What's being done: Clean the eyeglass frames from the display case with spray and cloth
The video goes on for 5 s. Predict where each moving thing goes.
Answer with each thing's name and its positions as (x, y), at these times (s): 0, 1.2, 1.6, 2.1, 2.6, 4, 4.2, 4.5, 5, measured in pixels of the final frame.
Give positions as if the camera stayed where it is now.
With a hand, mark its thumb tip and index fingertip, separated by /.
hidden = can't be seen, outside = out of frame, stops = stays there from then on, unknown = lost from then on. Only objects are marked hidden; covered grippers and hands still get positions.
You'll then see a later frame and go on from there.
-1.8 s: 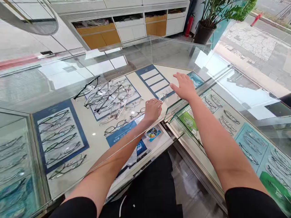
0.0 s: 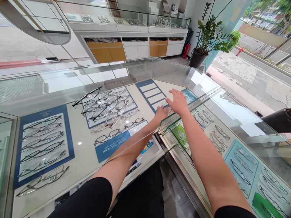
bunch of thin wire eyeglasses: (116, 109) (116, 109) (116, 109) (120, 110) (135, 153) (133, 167) (139, 150) (144, 126) (156, 100)
left hand: (167, 111)/(168, 112) (107, 136)/(95, 143) (122, 113)/(112, 114) (117, 114)/(115, 117) (135, 163)/(129, 164) (137, 163)/(135, 165) (139, 152)/(137, 154) (145, 129)/(143, 131) (156, 104)/(156, 105)

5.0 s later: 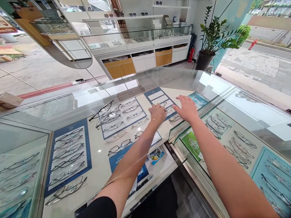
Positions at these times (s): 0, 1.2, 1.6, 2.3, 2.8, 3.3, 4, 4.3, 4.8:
left hand: (165, 112)/(165, 113) (165, 108)/(165, 109) (167, 109)/(166, 110) (158, 110)/(157, 108) (158, 111)/(159, 111) (159, 111)/(161, 112) (164, 118)/(162, 116) (164, 118)/(163, 116) (169, 125)/(167, 128)
right hand: (174, 105)/(175, 99) (174, 105)/(175, 99) (173, 105)/(175, 99) (174, 105)/(175, 99) (174, 105)/(175, 99) (180, 100)/(180, 98) (186, 97)/(184, 100) stops

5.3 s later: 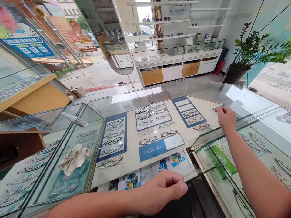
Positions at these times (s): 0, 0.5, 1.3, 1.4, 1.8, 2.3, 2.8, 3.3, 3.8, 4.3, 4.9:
bunch of black-rimmed eyeglasses: (145, 112) (149, 108) (157, 112) (170, 127) (186, 180) (176, 167) (180, 125) (178, 106) stops
left hand: (189, 182)/(172, 193) (153, 112)/(148, 111) (158, 116)/(155, 119) (167, 133)/(162, 136) (184, 184)/(178, 187) (179, 164)/(174, 169) (180, 131)/(180, 132) (180, 110)/(180, 111) unknown
right hand: (217, 110)/(215, 111) (217, 110)/(215, 111) (216, 110)/(214, 111) (217, 110)/(215, 111) (217, 109)/(215, 110) (214, 110)/(213, 111) (208, 110)/(210, 109) stops

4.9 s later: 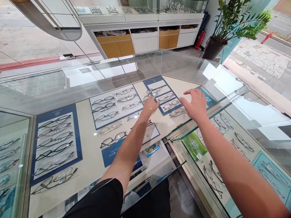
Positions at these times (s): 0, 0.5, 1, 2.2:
left hand: (159, 102)/(156, 98) (160, 101)/(158, 99) (159, 101)/(155, 96) (157, 104)/(150, 103)

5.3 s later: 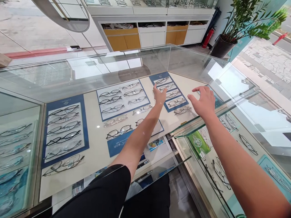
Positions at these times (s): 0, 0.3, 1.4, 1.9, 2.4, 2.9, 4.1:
round tortoiseshell eyeglasses: (140, 122) (140, 122) (140, 122) (140, 122) (145, 123) (139, 127) (17, 214)
left hand: (165, 89)/(156, 84) (171, 108)/(166, 94) outside outside/(17, 208) outside/(22, 205) outside/(22, 209) outside
right hand: (190, 96)/(192, 93) (189, 96)/(192, 93) (131, 158)/(142, 162) (134, 154)/(138, 147) (147, 131)/(147, 125) (140, 139)/(141, 129) outside

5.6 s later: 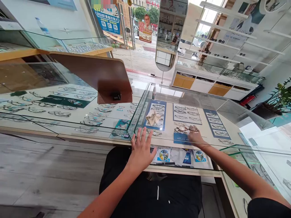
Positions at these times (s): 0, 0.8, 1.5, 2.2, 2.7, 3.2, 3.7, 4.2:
left hand: (155, 145)/(152, 131) (153, 144)/(146, 128) (156, 141)/(145, 124) (152, 129)/(143, 118) (146, 123)/(143, 114) (144, 118)/(142, 111) (144, 114)/(142, 108) (142, 118)/(144, 106)
right hand: (187, 135)/(185, 129) (182, 158)/(173, 141) (183, 126)/(184, 120) (176, 151)/(171, 142) (177, 138)/(179, 134) unknown

